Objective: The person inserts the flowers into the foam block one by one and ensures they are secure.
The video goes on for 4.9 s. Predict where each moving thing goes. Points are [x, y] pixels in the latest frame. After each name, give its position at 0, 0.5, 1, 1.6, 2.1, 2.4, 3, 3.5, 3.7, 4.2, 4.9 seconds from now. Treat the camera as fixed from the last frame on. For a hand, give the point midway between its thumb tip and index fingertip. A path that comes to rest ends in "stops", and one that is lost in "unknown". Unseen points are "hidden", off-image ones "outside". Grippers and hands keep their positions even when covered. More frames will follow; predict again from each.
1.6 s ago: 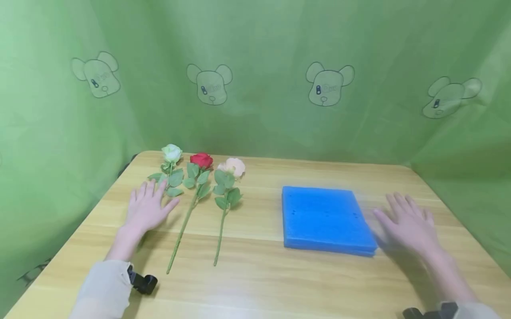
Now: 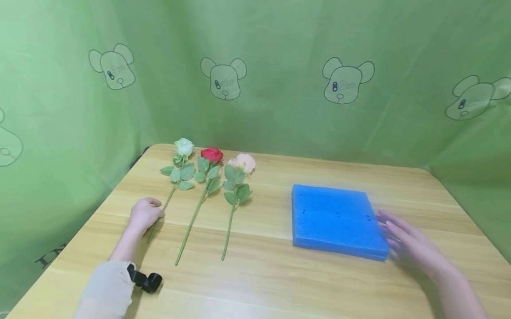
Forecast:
pale green-white rose: [177, 182] [181, 183] [182, 181] [183, 170] [194, 159] [208, 157] [258, 128] [307, 106] [325, 101] [383, 107] [406, 126]
left hand: [176, 208] [181, 210] [185, 211] [190, 200] [207, 192] [218, 189] [267, 180] [312, 172] [331, 170] [372, 175] [395, 186]
right hand: [394, 217] [393, 218] [392, 219] [391, 223] [392, 223] [392, 223] [393, 227] [393, 229] stops

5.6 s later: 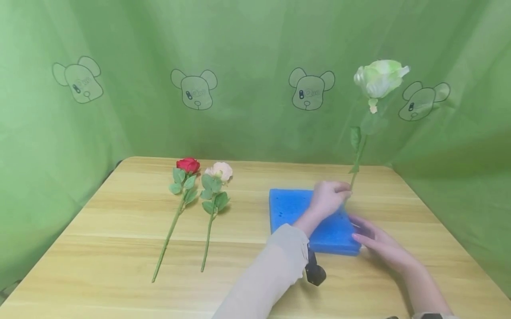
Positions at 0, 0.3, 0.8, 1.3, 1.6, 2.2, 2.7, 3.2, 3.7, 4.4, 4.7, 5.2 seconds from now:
pale green-white rose: [365, 136] [365, 142] [364, 149] stops
left hand: [362, 189] [361, 192] [358, 198] [357, 201] [357, 201] [357, 199] [347, 195] [320, 194] [259, 198] [221, 211] [222, 215] [224, 221]

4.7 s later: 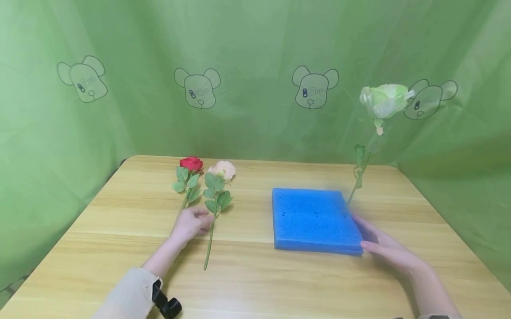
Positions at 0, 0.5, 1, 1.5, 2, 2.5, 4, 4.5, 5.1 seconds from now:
pink rose: [217, 204] [217, 204] [220, 204] [222, 205] [229, 205] [229, 193] [285, 146] [305, 141] [315, 140]
left hand: [224, 214] [227, 220] [229, 225] [232, 226] [236, 227] [241, 217] [296, 179] [313, 175] [325, 174]

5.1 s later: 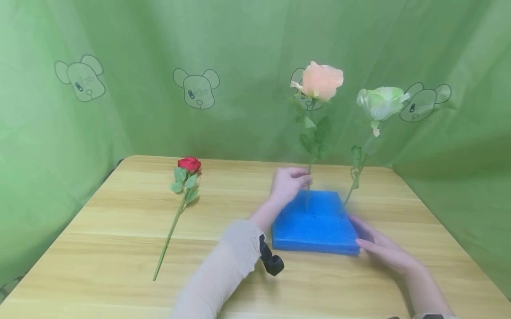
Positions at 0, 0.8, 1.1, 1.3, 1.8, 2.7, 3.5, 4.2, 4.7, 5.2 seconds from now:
pink rose: [313, 141] [330, 151] [330, 153] [329, 156] [328, 161] stops
left hand: [323, 175] [334, 184] [334, 186] [334, 188] [333, 192] [331, 195] [323, 194] [278, 188] [241, 188] [208, 192]

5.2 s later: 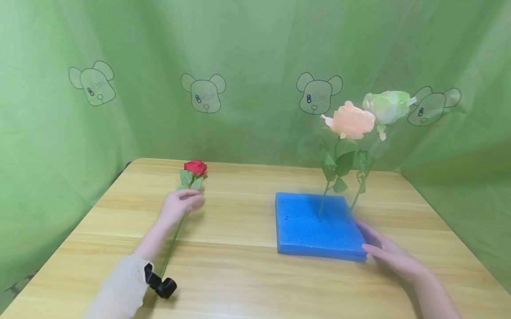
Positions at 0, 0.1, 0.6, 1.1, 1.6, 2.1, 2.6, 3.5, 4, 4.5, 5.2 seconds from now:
red rose: [188, 204] [188, 204] [188, 204] [188, 204] [188, 204] [188, 208] [188, 209] [201, 196] [217, 183] [233, 162] [262, 141]
left hand: [214, 194] [209, 194] [192, 204] [193, 212] [196, 219] [196, 222] [198, 225] [212, 210] [229, 202] [247, 188] [277, 174]

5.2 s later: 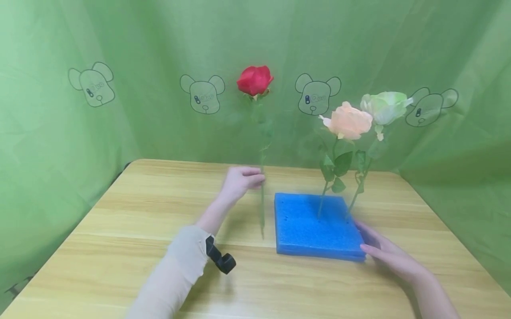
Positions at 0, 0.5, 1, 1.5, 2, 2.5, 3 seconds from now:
red rose: [260, 142] [274, 136] [289, 139] [296, 146] [301, 153] stops
left hand: [276, 175] [291, 171] [302, 174] [304, 181] [305, 188] stops

